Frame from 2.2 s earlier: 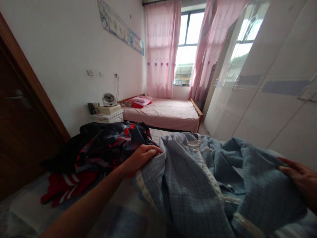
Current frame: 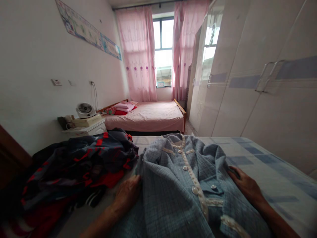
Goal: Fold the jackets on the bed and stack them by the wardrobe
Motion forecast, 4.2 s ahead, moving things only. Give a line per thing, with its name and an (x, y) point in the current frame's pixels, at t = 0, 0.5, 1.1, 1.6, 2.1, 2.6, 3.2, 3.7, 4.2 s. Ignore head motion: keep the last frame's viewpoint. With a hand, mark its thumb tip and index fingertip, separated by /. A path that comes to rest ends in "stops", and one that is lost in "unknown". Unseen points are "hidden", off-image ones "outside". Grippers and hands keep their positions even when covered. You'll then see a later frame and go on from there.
light blue tweed jacket with white trim: (183, 188) (182, 191) (178, 194) (178, 163) (179, 171) (177, 170) (178, 171) (187, 161) (188, 182)
left hand: (140, 185)/(141, 182) (103, 168)/(104, 170) (142, 170)/(146, 158) (134, 125)/(135, 119) (145, 192)/(157, 170) (126, 172)/(134, 170) (128, 181)/(123, 178) (131, 156)/(132, 154) (151, 184)/(152, 175)

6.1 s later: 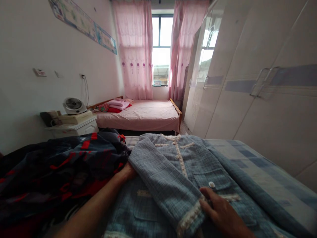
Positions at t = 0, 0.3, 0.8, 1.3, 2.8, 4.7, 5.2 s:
light blue tweed jacket with white trim: (181, 185) (184, 187) (184, 184) (181, 177) (180, 179) (173, 170) (172, 159)
right hand: (201, 199)/(198, 192) (195, 220)/(186, 205) (272, 198)/(270, 191) (308, 156)/(300, 150) (209, 151)/(202, 149) unknown

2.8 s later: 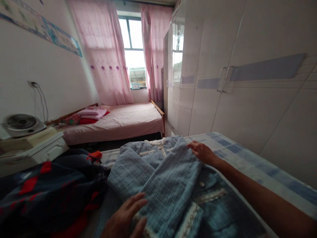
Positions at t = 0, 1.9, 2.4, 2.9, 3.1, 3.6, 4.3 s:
light blue tweed jacket with white trim: (171, 188) (163, 178) (159, 170) (171, 214) (171, 216) (178, 224) (171, 219)

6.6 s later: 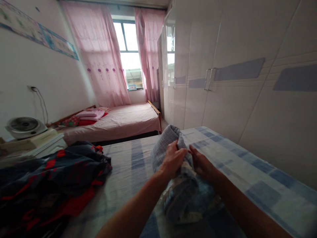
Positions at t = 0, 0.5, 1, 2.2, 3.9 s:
light blue tweed jacket with white trim: (182, 177) (189, 173) (183, 169) (186, 169) (196, 131)
left hand: (187, 152)/(189, 149) (184, 171)/(186, 159) (191, 185)/(194, 173) (177, 178)/(184, 178) (171, 174)/(173, 171)

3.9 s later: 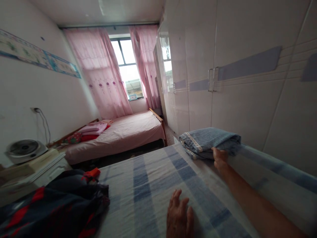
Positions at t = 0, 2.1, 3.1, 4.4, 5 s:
light blue tweed jacket with white trim: (210, 142) (206, 151) stops
right hand: (210, 145)/(211, 143) (165, 194)/(164, 192) (168, 201)/(165, 201) stops

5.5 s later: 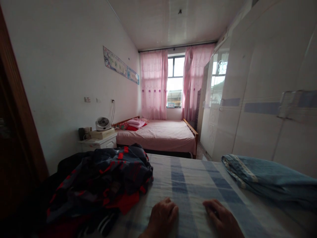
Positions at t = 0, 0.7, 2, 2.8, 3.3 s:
left hand: (174, 206)/(175, 217) (173, 210)/(177, 215) (172, 211)/(177, 216) (173, 210)/(177, 216) (177, 207)/(181, 208)

